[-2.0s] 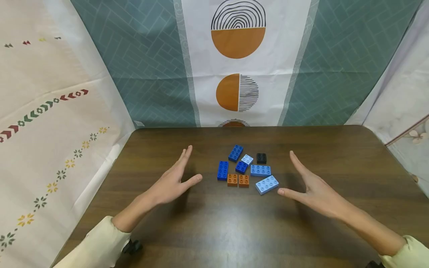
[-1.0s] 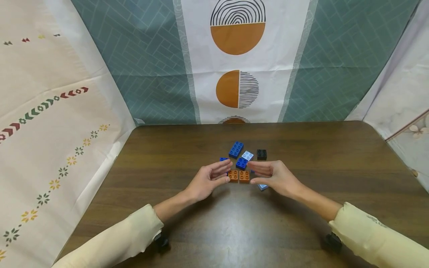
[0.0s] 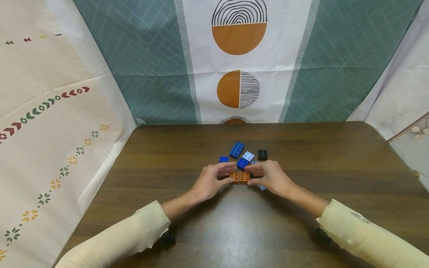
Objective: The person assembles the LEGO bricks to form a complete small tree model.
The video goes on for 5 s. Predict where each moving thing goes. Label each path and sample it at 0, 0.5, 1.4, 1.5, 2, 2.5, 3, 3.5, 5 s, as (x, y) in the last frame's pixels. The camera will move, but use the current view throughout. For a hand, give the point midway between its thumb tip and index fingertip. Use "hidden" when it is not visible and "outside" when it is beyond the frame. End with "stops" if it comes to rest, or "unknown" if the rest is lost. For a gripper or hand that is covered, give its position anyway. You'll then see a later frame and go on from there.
small orange square brick: (235, 176) (235, 179) (234, 180) (234, 180) (235, 173) (243, 188) stops
small orange square brick: (245, 176) (245, 176) (245, 192) (245, 195) (243, 196) (244, 197) (244, 197) (245, 197) hidden
left hand: (233, 172) (234, 175) (234, 178) (233, 178) (234, 174) (242, 188) (242, 191) stops
right hand: (245, 175) (245, 174) (246, 191) (245, 193) (243, 195) (244, 192) stops

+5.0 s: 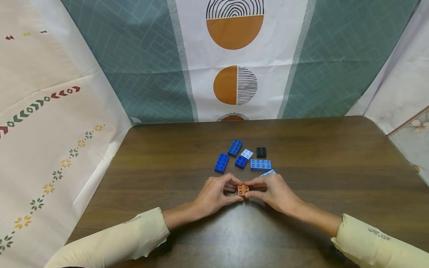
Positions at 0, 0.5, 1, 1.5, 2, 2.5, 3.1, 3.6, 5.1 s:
small black square brick: (261, 153) (261, 153) (261, 153) (261, 153) (261, 153) (261, 153) (261, 151) (254, 157) (244, 187)
right hand: (243, 190) (242, 190) (248, 170) (260, 152) (262, 149) (261, 150) (261, 148) (253, 156) (241, 187)

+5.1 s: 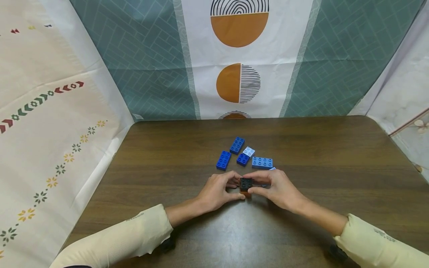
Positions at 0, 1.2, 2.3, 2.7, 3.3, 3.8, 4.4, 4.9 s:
left hand: (242, 190) (243, 185) (242, 186) (242, 186) (241, 182) (223, 157) stops

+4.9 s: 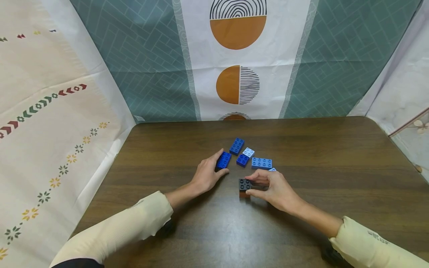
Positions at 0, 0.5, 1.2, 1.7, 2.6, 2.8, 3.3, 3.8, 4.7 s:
long dark blue brick: (224, 160) (224, 161) (230, 168) (232, 179) (236, 183) (236, 183) stops
left hand: (224, 159) (223, 160) (227, 169) (229, 179) (236, 184) stops

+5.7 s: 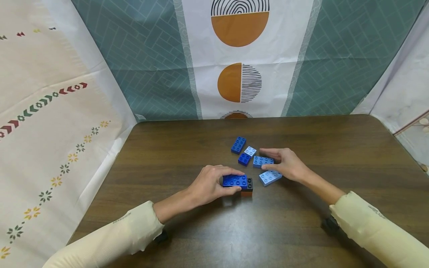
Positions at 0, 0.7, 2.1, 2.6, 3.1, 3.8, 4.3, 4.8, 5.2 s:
long sky blue brick: (263, 162) (264, 161) (258, 177) (258, 181) stops
right hand: (260, 158) (259, 161) (253, 178) (253, 182) (245, 180) stops

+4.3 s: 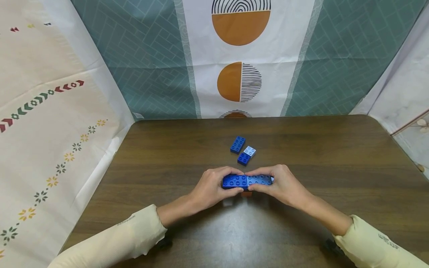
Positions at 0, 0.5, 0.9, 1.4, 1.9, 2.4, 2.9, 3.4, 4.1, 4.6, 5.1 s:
long medium blue brick: (238, 144) (238, 144) (238, 144) (238, 144) (238, 144) (238, 144) (240, 143) (236, 147) (240, 165) (241, 176) (241, 179)
left hand: (241, 183) (241, 183) (241, 178) (234, 148) (233, 140) (239, 142) (236, 142) (232, 147) (234, 166) (236, 177) (236, 180)

